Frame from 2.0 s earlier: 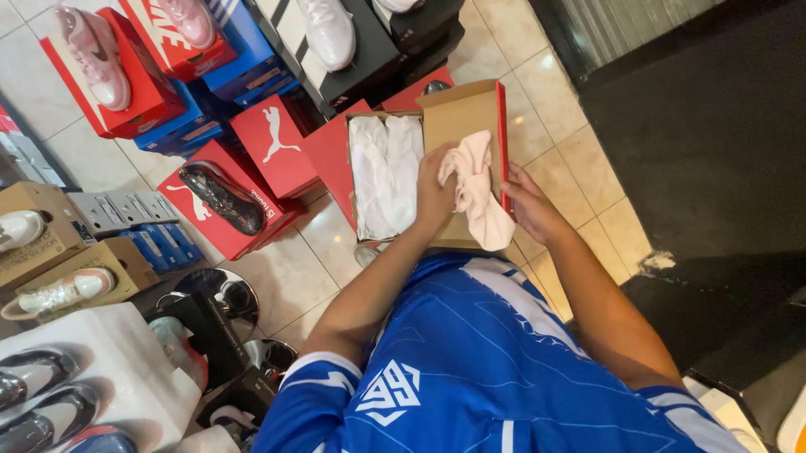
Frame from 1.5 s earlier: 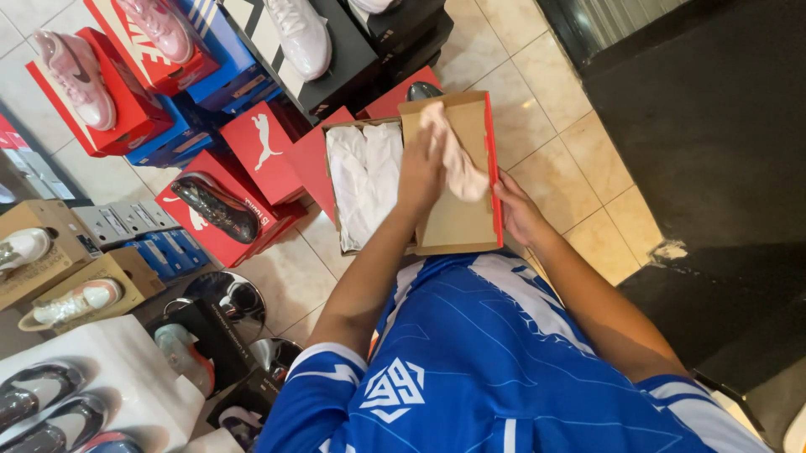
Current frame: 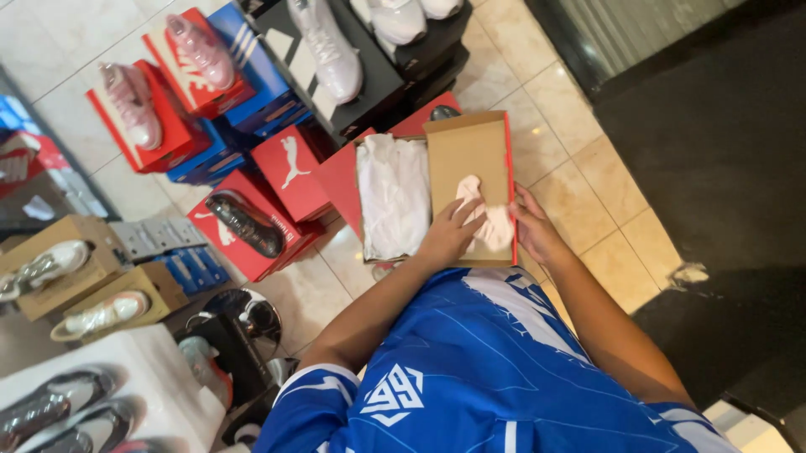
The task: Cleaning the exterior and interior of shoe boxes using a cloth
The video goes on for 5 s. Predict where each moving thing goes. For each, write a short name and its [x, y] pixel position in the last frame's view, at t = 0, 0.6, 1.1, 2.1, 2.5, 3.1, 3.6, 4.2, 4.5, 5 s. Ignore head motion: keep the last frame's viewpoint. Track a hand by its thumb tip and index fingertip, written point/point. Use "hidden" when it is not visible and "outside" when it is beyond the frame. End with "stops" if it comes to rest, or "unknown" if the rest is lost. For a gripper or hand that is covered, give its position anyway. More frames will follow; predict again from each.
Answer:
pale pink cloth: [486, 216] [335, 282] [416, 281] [551, 364] [558, 344] [511, 317] [508, 303] [503, 326] [505, 336] [525, 255]
red Puma shoe box: [432, 191] [387, 200] [391, 196] [507, 335] [516, 332] [483, 314] [482, 319] [487, 332] [483, 340] [483, 340]
left hand: [473, 236]/[487, 216] [300, 277]/[311, 269] [403, 240]/[382, 249] [525, 363]/[511, 364] [540, 346]/[532, 348] [502, 324]/[495, 334] [507, 320]/[510, 330] [505, 344]/[511, 353] [508, 350]/[514, 356] [513, 264]/[516, 263]
right hand: [512, 203]/[511, 183] [397, 206]/[388, 185] [405, 166]/[407, 138] [511, 289]/[495, 275] [515, 298]/[499, 289] [477, 288]/[471, 288] [477, 295]/[477, 295] [474, 319]/[473, 317] [468, 319]/[455, 309] [520, 256]/[520, 258]

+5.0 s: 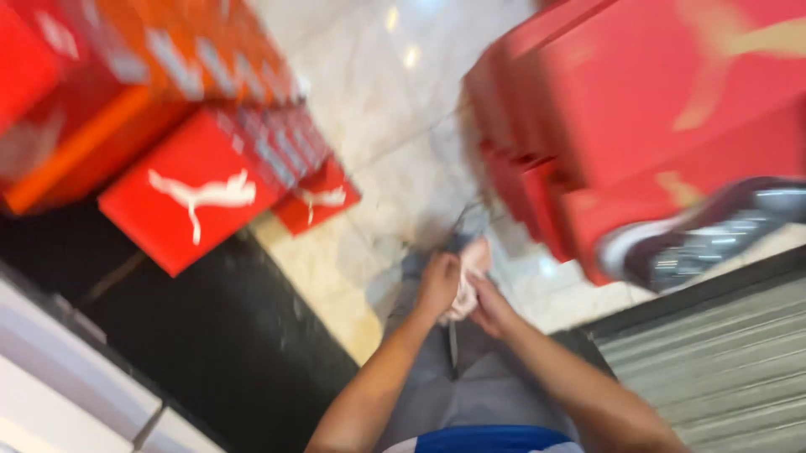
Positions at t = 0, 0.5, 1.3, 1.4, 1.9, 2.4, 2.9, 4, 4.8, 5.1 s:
pale pink cloth: [467, 279] outside outside outside outside outside outside outside outside outside
left hand: [458, 264]/[457, 267] [633, 48]/outside outside outside outside outside outside outside outside outside
right hand: [466, 273]/[456, 270] [789, 172]/outside outside outside outside outside outside outside outside [693, 68]/outside

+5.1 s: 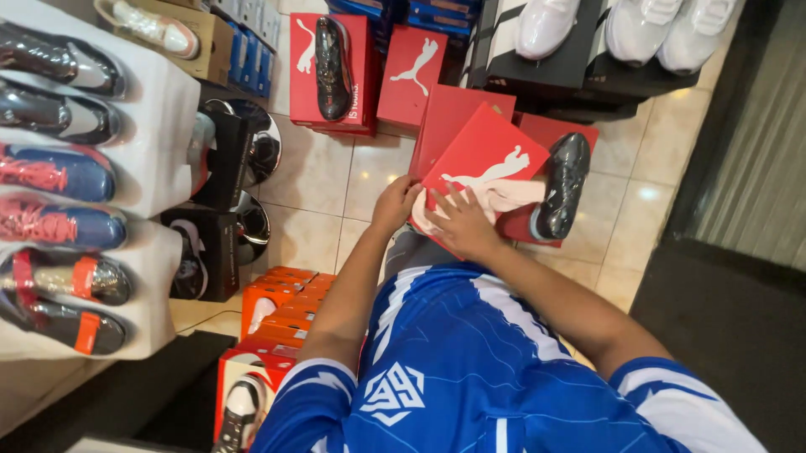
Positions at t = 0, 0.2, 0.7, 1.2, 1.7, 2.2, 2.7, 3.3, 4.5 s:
pale pink cloth: [485, 199] [507, 155] [475, 184] [499, 116] [488, 100] [460, 100] [453, 101] [403, 181] [447, 248]
red Puma shoe box: [482, 170] [473, 177] [480, 183] [475, 185] [481, 181] [473, 174] stops
left hand: [422, 186]/[418, 185] [432, 196]/[424, 167] [469, 194]/[486, 174] [541, 150]/[534, 142] [535, 132]/[518, 124] [449, 129]/[451, 131] [445, 134]/[450, 137] [399, 199]/[402, 200] [443, 223]/[445, 229]
right hand: [431, 231]/[420, 210] [477, 165]/[488, 154] [504, 202]/[550, 191] [456, 212]/[507, 197] [458, 206]/[510, 191] [457, 204]/[506, 189] [454, 201]/[501, 186] [480, 204]/[507, 190] [498, 193]/[537, 156]

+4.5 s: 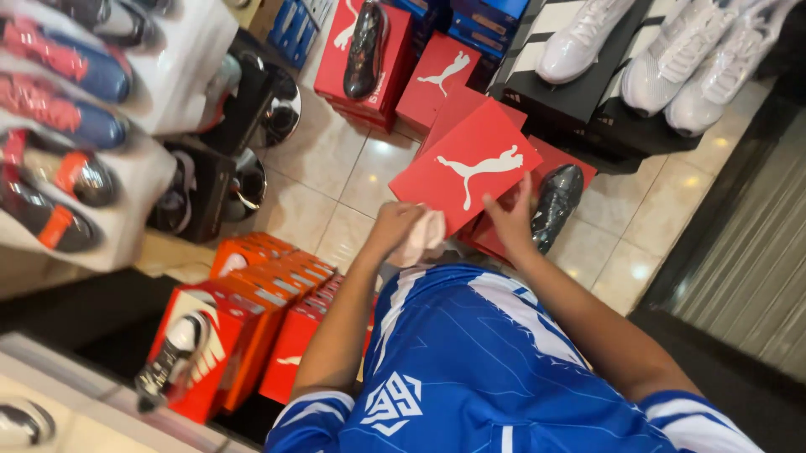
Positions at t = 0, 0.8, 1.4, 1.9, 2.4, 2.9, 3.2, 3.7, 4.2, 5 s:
pale pink cloth: [419, 237] [506, 192] [512, 177] [466, 255] [464, 225] [492, 206] [520, 223] [567, 204] [555, 184] [481, 259]
red Puma shoe box: [466, 170] [467, 173] [471, 169] [474, 170] [471, 167] [479, 157] [500, 191] [502, 200] [507, 203] [497, 203]
left hand: [421, 211]/[422, 219] [459, 166]/[466, 133] [461, 166]/[468, 133] [461, 164]/[470, 132] [456, 150]/[453, 131] [472, 248]/[506, 187] [512, 238]/[524, 213] [550, 211]/[585, 196] [548, 191]/[568, 166] [467, 261]/[483, 267]
right hand: [481, 197]/[527, 173] [513, 188]/[555, 198] [538, 170]/[541, 168] [486, 252]/[490, 246] [488, 219]/[499, 215] [500, 229]/[528, 206] [540, 259]/[566, 260] [533, 273]/[564, 261] [536, 273]/[567, 262] [532, 275]/[555, 263]

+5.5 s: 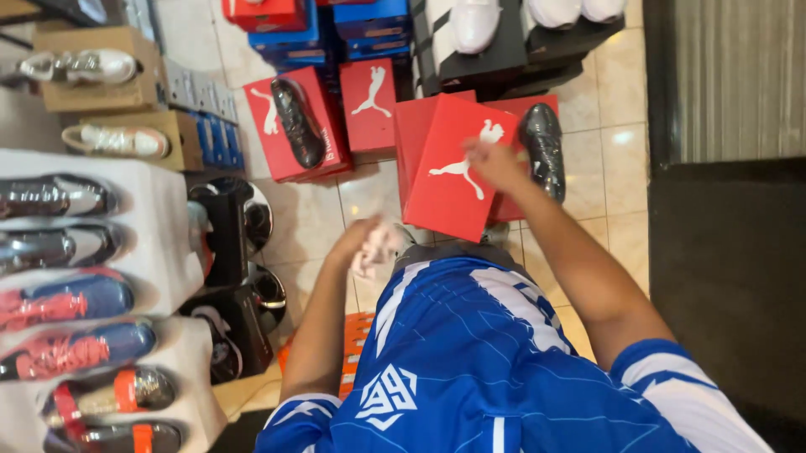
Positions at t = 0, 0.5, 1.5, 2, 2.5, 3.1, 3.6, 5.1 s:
pale pink cloth: [377, 249] [453, 251] [526, 390] [491, 378] [476, 381] [469, 380] [488, 353] [382, 72]
red Puma shoe box: [460, 166] [453, 162] [490, 337] [472, 341] [463, 345] [455, 337] [446, 349] hidden
left hand: [381, 215]/[387, 232] [429, 206]/[431, 220] [506, 372]/[496, 367] [471, 362]/[471, 367] [449, 352]/[445, 360] [438, 364]/[433, 375] [465, 360]/[471, 367] [365, 144]/[371, 149]
right hand: [470, 161]/[465, 146] [478, 118]/[484, 99] [498, 311]/[486, 292] [464, 324]/[454, 310] [462, 330]/[447, 314] [457, 330]/[445, 312] [485, 344]/[473, 329] [372, 76]/[376, 62]

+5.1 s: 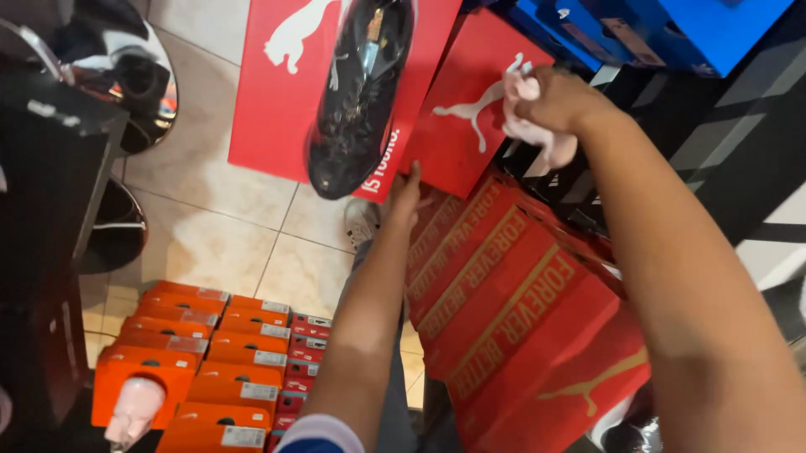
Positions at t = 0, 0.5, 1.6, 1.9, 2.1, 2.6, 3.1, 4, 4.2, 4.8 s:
pale pink cloth: [535, 116] [521, 99] [599, 138] [661, 146] outside outside outside outside outside [649, 409]
red Puma shoe box: [476, 103] [478, 111] [535, 124] [535, 152] [655, 389] outside outside outside outside outside
left hand: [414, 163]/[410, 160] [428, 159]/[418, 147] [478, 217]/[410, 184] [478, 259]/[384, 220] outside outside outside outside outside [734, 404]/[687, 359]
right hand: [520, 113]/[533, 83] [523, 97]/[540, 34] [622, 125]/[619, 77] [709, 132]/[686, 102] outside outside outside outside outside/[695, 444] outside

